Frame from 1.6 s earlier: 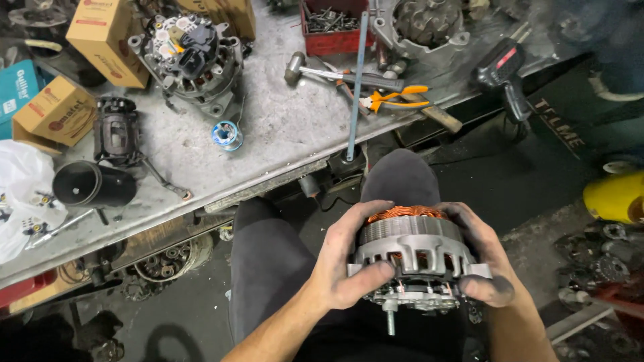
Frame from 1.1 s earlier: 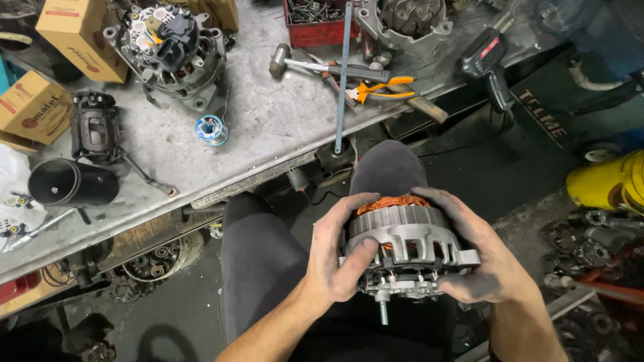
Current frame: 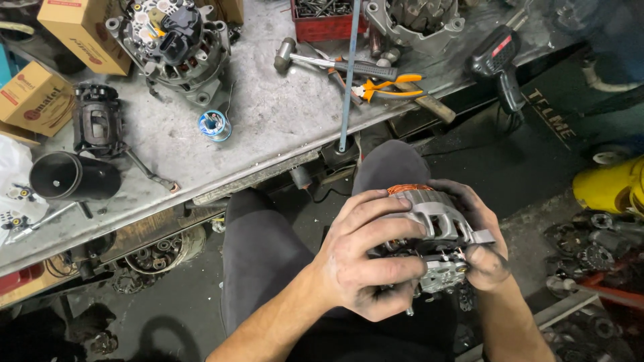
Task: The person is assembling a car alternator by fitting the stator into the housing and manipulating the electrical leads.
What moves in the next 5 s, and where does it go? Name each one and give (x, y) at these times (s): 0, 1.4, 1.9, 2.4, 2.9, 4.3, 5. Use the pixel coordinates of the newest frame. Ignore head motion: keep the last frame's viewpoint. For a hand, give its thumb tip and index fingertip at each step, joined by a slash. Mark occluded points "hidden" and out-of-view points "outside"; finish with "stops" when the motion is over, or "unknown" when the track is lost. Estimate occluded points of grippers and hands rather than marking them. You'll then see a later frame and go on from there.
alternator housing with copper stator: (423, 241) (395, 232) (297, 169) (291, 125) (285, 116) (292, 99) (294, 104)
long-nose pliers with orange-grey handles: (336, 74) (336, 74) (336, 74) (336, 74) (337, 42) (375, 71) (352, 138)
blue-grey hacksaw blade: (350, 75) (350, 75) (350, 75) (350, 75) (324, 102) (330, 113) (330, 113)
left hand: (410, 282)/(421, 266) (338, 221)/(348, 175) (248, 160)/(277, 149) (247, 123)/(258, 122) (258, 120)/(243, 112) (308, 134)/(262, 74) (272, 151)/(300, 87)
right hand: (472, 250)/(434, 182) (456, 196)/(416, 170) (370, 76)/(381, 71) (358, 82)/(351, 67) (365, 53)/(360, 43) (377, 58)/(367, 53) (357, 142)/(350, 138)

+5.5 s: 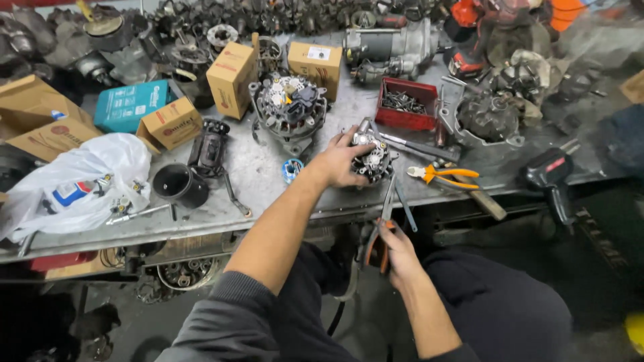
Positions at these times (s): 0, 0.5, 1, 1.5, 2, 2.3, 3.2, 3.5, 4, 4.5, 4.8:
long-nose pliers with orange-grey handles: (383, 223) (371, 228) (370, 229) (369, 226) (368, 224) (368, 225) (382, 222) (400, 212) (373, 220) stops
left hand: (362, 188)/(374, 145) (359, 197)/(375, 148) (358, 198)/(373, 146) (358, 197)/(373, 145) (359, 197)/(373, 145) (359, 198)/(373, 145) (353, 198)/(372, 147) stops
right hand: (383, 223)/(374, 221) (368, 234)/(361, 227) (369, 236)/(363, 225) (366, 233)/(360, 223) (365, 230)/(358, 223) (365, 231)/(359, 223) (377, 228)/(371, 226) (397, 221)/(392, 218) (364, 224)/(363, 221) (371, 227)/(366, 223) (376, 230)/(368, 224)

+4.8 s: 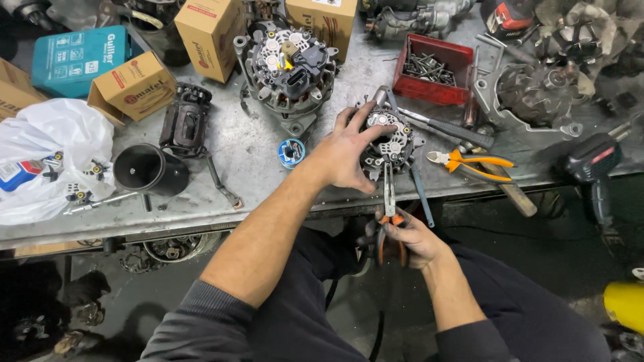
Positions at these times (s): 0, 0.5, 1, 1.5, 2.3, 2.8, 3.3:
long-nose pliers with orange-grey handles: (390, 216) (412, 207) (411, 210) (415, 223) (392, 225) stops
left hand: (365, 191)/(394, 128) (364, 194)/(394, 131) (367, 193)/(396, 132) (364, 192)/(399, 135) (375, 169)/(373, 142) stops
right hand: (389, 227)/(378, 217) (408, 213)/(402, 209) (407, 221)/(402, 209) (414, 232)/(407, 220) (390, 235)/(383, 223) stops

